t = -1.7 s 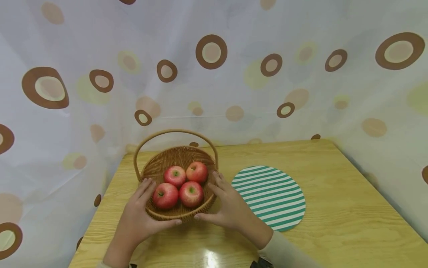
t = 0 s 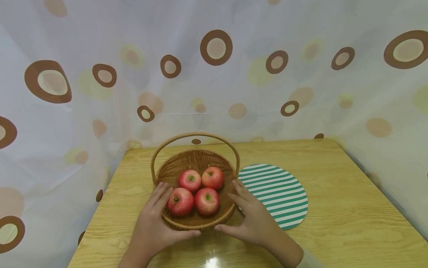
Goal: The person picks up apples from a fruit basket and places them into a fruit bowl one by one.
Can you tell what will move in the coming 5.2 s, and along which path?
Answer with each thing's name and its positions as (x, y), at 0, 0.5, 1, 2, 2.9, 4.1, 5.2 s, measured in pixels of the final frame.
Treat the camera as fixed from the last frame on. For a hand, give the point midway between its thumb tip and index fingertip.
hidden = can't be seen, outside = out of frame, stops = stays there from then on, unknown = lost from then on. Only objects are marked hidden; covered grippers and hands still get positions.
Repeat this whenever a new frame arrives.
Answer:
red apple: (180, 202) (186, 201) (186, 202) (186, 201) stops
right hand: (226, 208) (230, 208) (230, 208) (229, 204) (225, 201) (222, 195) (213, 189)

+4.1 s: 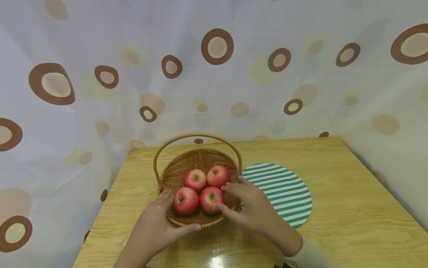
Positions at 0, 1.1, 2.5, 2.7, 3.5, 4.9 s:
right hand: (224, 195) (214, 189) (213, 204) (213, 205) (213, 208) (211, 191)

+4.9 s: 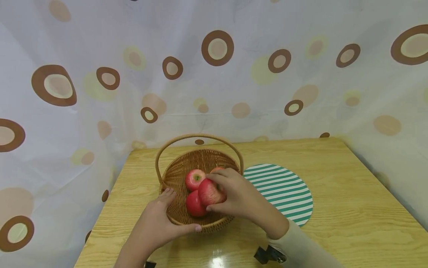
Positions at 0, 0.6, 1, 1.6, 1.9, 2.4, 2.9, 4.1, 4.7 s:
red apple: (212, 193) (216, 192) (219, 192) (223, 193) (224, 193) (227, 193) (232, 192) (252, 194) (261, 194)
right hand: (211, 191) (215, 191) (218, 190) (221, 193) (223, 193) (227, 193) (232, 191) (251, 194) (260, 193)

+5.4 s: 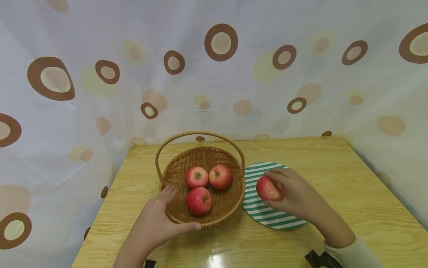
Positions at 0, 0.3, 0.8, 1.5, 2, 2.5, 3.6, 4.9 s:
red apple: (270, 188) (269, 185) (275, 181) (278, 179) (279, 175) (278, 173) stops
right hand: (267, 187) (268, 183) (271, 179) (275, 176) (276, 172) (275, 170) (273, 171) (261, 174)

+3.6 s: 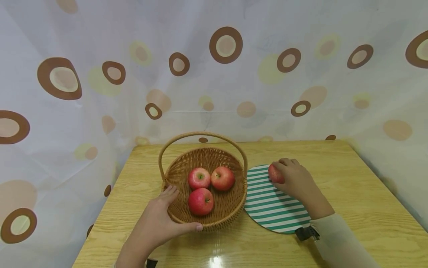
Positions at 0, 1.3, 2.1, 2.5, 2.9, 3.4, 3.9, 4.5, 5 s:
right hand: (275, 173) (263, 176) (253, 184) (246, 186) (242, 188) (236, 189) (231, 189) (226, 192) (223, 194)

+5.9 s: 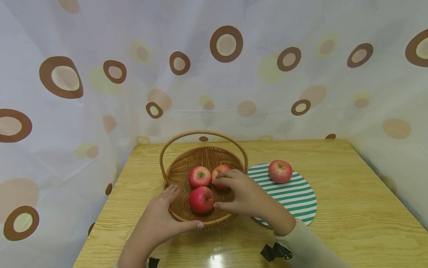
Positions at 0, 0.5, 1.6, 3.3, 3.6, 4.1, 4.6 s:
right hand: (219, 192) (213, 193) (205, 195) (203, 202) stops

